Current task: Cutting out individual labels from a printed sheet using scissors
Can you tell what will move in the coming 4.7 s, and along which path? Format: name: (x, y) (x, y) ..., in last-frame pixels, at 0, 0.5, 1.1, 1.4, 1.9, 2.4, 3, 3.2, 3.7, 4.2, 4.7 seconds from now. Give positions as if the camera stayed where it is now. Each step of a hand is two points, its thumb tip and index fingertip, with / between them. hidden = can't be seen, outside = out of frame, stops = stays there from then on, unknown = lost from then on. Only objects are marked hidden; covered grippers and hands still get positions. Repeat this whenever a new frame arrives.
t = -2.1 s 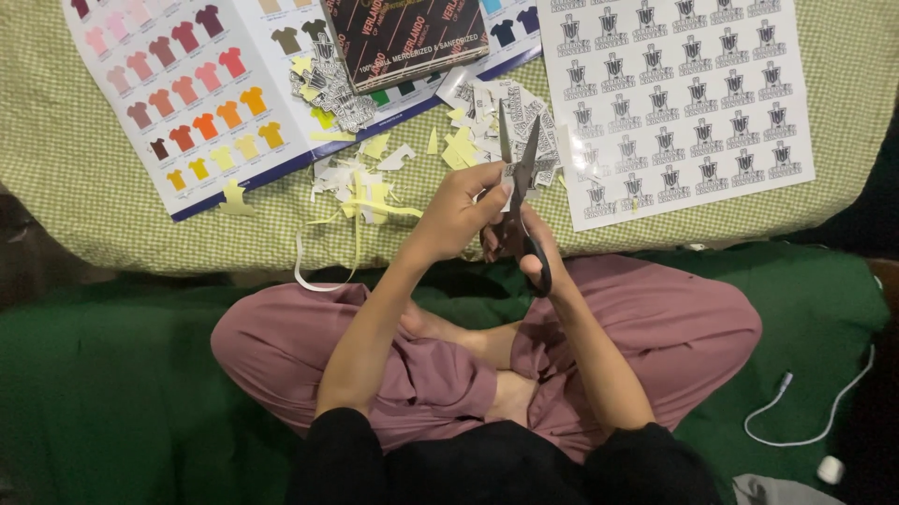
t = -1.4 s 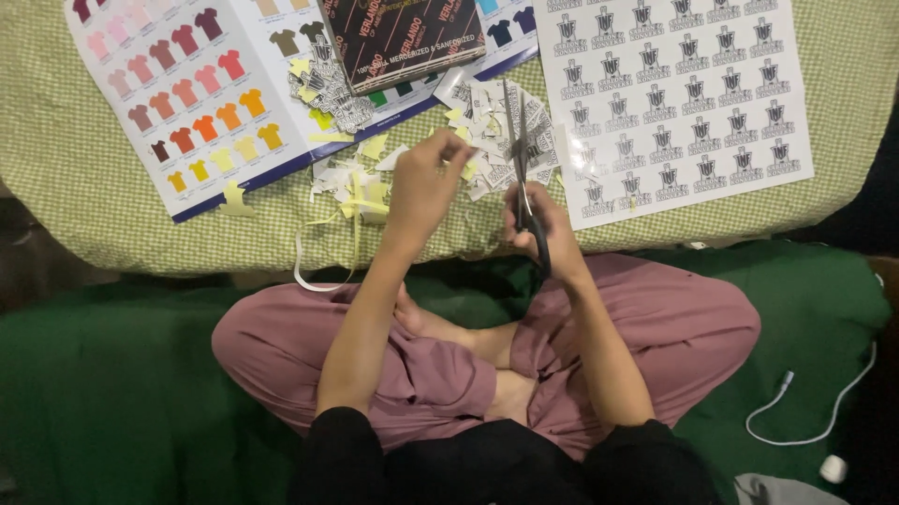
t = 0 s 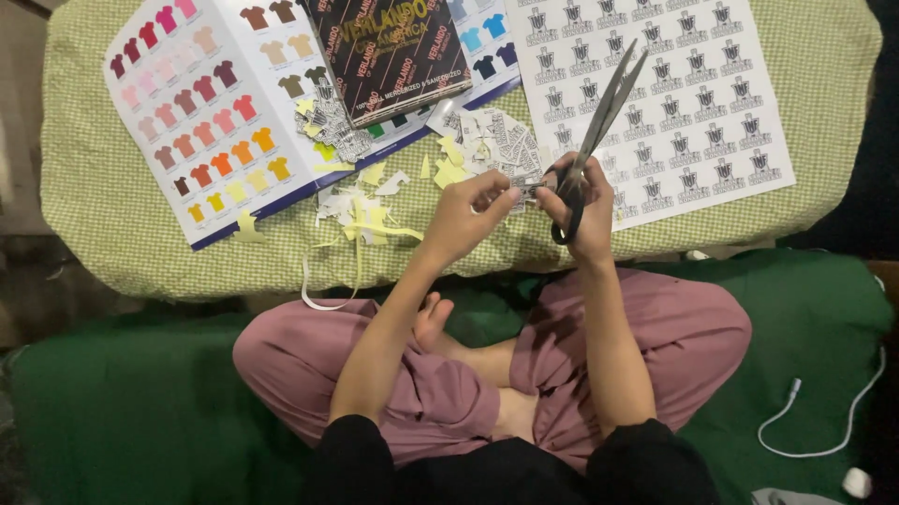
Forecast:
black-handled scissors: (584, 154) (518, 198) (504, 217) (509, 217) (508, 218) (508, 222) (510, 223) (511, 222) (510, 222) (494, 226) (497, 233)
small printed logo label: (525, 188) (481, 160) (491, 192) (493, 189) (498, 195) (502, 196) (506, 199) (506, 198) (503, 198) (482, 204) (490, 212)
left hand: (495, 180)/(490, 187) (467, 171)/(468, 189) (482, 190)/(476, 208) (494, 192)/(487, 212) (493, 193)/(492, 208) (501, 202)/(497, 208) (504, 206)/(498, 206) (505, 203)/(500, 205) (501, 204)/(498, 208) (467, 195)/(479, 218) (482, 203)/(477, 224)
right hand: (526, 204)/(538, 173) (513, 242)/(494, 208) (509, 275)/(487, 218) (505, 268)/(487, 206) (510, 268)/(488, 217) (514, 278)/(496, 211) (520, 284)/(492, 213) (523, 278)/(491, 213) (522, 280)/(491, 217) (507, 290)/(482, 238) (530, 300)/(480, 260)

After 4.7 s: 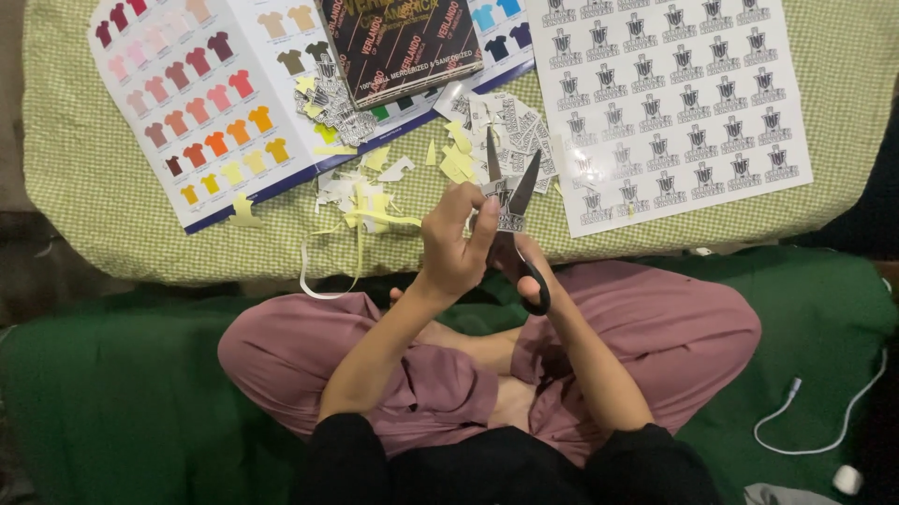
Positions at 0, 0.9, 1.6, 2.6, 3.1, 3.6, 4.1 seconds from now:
black-handled scissors: (506, 224) (509, 222) (508, 218) (591, 174) (523, 223) (524, 217) (523, 215)
small printed logo label: (501, 206) (507, 202) (507, 200) (529, 182) (493, 164) (509, 179) (510, 181)
left hand: (494, 197)/(486, 218) (503, 200)/(494, 214) (503, 196)/(495, 211) (519, 194)/(507, 210) (484, 174)/(467, 201) (501, 189)/(485, 212) (506, 189)/(489, 213)
right hand: (537, 297)/(486, 252) (525, 286)/(492, 220) (526, 285)/(493, 215) (541, 203)/(560, 186) (523, 302)/(498, 234) (522, 281)/(502, 238) (532, 281)/(499, 233)

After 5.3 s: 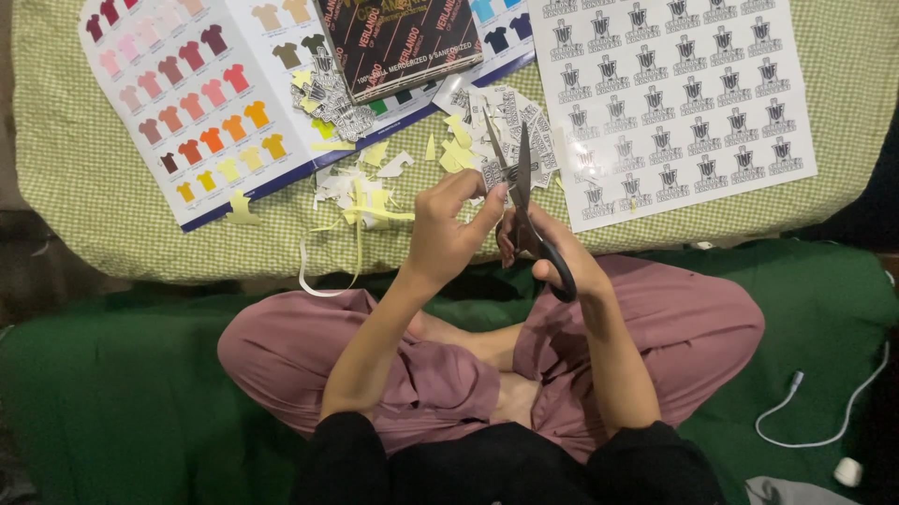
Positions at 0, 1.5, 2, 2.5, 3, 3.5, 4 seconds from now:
black-handled scissors: (520, 208) (593, 170) (517, 208) stops
small printed logo label: (504, 175) (507, 175) (485, 173) stops
left hand: (504, 185)/(482, 212) (511, 172)/(507, 186) (489, 169)/(486, 191) (489, 173)/(489, 190) (492, 176)/(485, 192) stops
right hand: (538, 279)/(492, 221) (553, 212)/(561, 186) (512, 266)/(492, 223) (513, 271)/(494, 228) (517, 271)/(496, 225) (521, 275)/(494, 227) (523, 277)/(495, 228)

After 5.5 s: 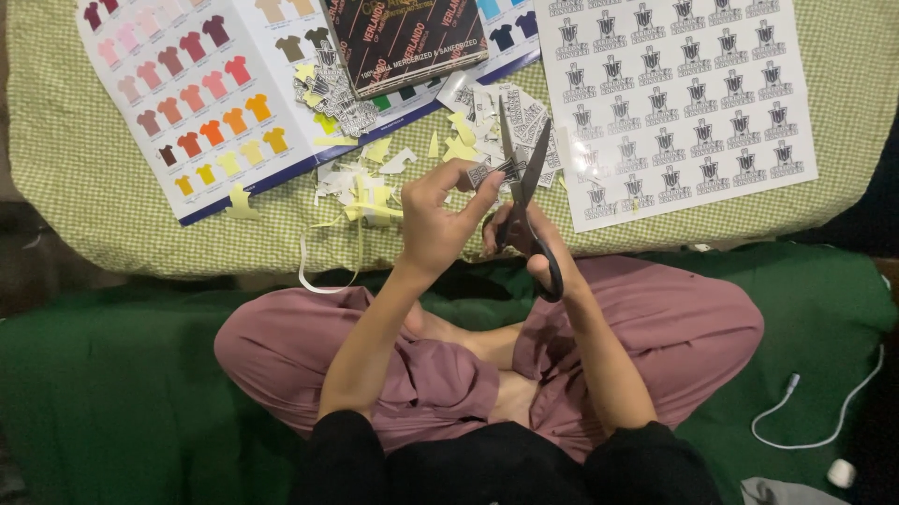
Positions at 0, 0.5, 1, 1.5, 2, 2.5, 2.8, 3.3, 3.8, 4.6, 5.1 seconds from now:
black-handled scissors: (518, 205) (516, 207) (515, 206) (513, 206) (514, 206) (512, 206) (507, 198) (565, 167) (550, 185) (592, 162) (615, 168)
small printed logo label: (492, 173) (489, 173) (487, 173) (486, 175) (488, 178) (484, 176) (469, 146) (519, 199) (484, 155) (530, 193) (562, 173)
left hand: (502, 172)/(490, 184) (497, 173)/(486, 182) (493, 173)/(481, 185) (492, 177)/(480, 188) (492, 182)/(481, 193) (489, 176)/(478, 190) (464, 146)/(477, 159) (517, 201)/(507, 207) (497, 169)/(486, 180) (533, 207)/(515, 210) (542, 195)/(535, 198)
right hand: (547, 272)/(493, 219) (548, 279)/(491, 225) (543, 274)/(488, 227) (534, 276)/(489, 230) (538, 280)/(489, 225) (535, 282)/(487, 225) (509, 258)/(486, 214) (520, 211)/(538, 188) (556, 240)/(523, 204) (541, 206)/(562, 178) (550, 189)/(579, 176)

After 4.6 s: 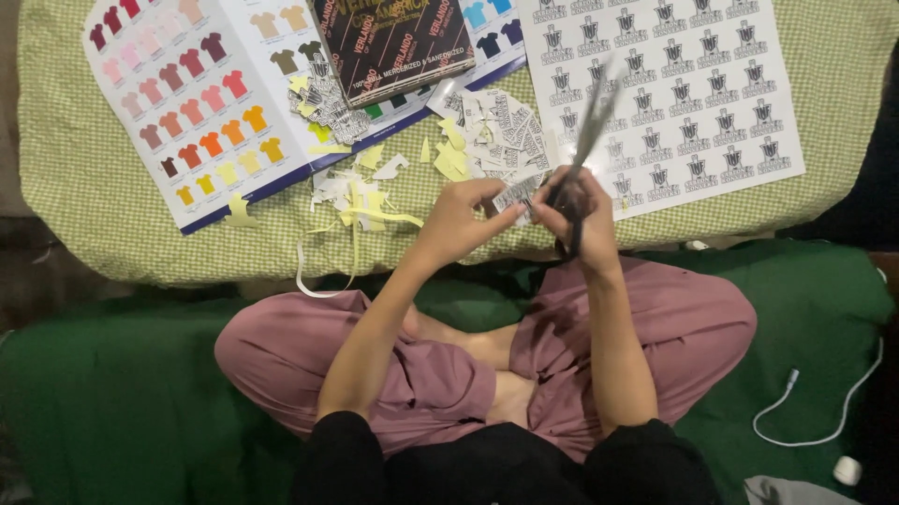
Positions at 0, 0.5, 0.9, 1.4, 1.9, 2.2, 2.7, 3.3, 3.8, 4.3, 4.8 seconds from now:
black-handled scissors: (577, 166) (600, 171) (614, 164) (591, 158) (505, 215) stops
small printed logo label: (518, 198) (548, 177) (522, 185) (512, 167) (480, 142) (513, 166) stops
left hand: (520, 210)/(503, 214) (528, 199)/(522, 202) (498, 197)/(492, 201) (488, 171)/(483, 178) (447, 153)/(452, 174) (485, 170)/(480, 189) (490, 176)/(482, 197) stops
right hand: (530, 210)/(549, 182) (537, 193)/(566, 180) (556, 191)/(586, 169) (563, 188)/(564, 171) (513, 278)/(495, 242) (510, 273)/(488, 238) (519, 274)/(484, 200) stops

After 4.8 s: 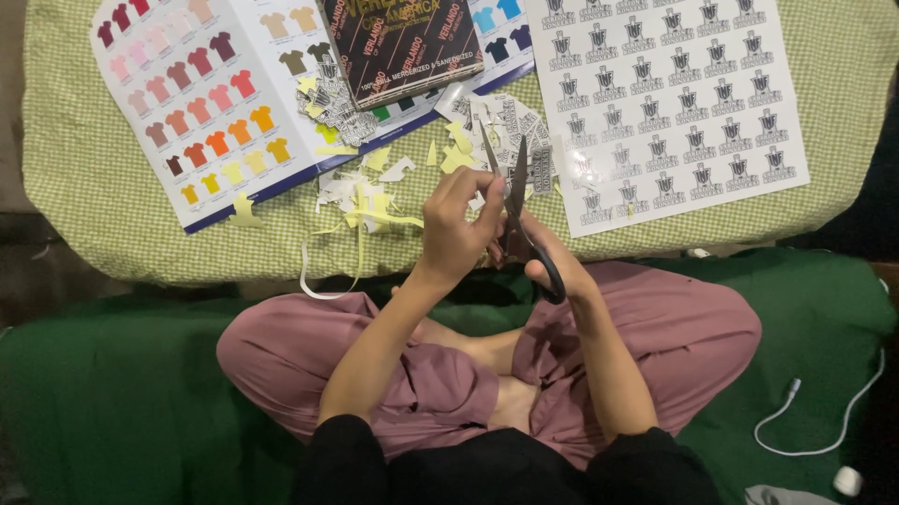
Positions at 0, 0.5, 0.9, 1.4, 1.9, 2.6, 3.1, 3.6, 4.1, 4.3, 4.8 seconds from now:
black-handled scissors: (513, 213) (512, 214) (513, 214) (512, 213) (509, 216) (578, 176) (538, 188) (516, 205) stops
small printed logo label: (530, 171) (526, 172) (525, 172) (524, 172) (514, 157) (563, 203) (495, 150) (494, 158) (500, 166) stops
left hand: (503, 179)/(497, 196) (501, 182)/(497, 197) (501, 181)/(497, 197) (501, 181)/(497, 199) (480, 170)/(490, 193) (544, 219)/(534, 215) (497, 168)/(498, 182) (507, 180)/(504, 190) (514, 189)/(504, 191) (516, 188)/(507, 192) (512, 192)/(502, 198)
right hand: (529, 276)/(492, 202) (535, 277)/(492, 236) (539, 275)/(492, 237) (534, 278)/(493, 239) (526, 284)/(487, 226) (545, 219)/(562, 184) (526, 239)/(511, 206) (511, 255)/(500, 186) (534, 262)/(502, 184) (535, 264)/(505, 193) (535, 272)/(492, 222)

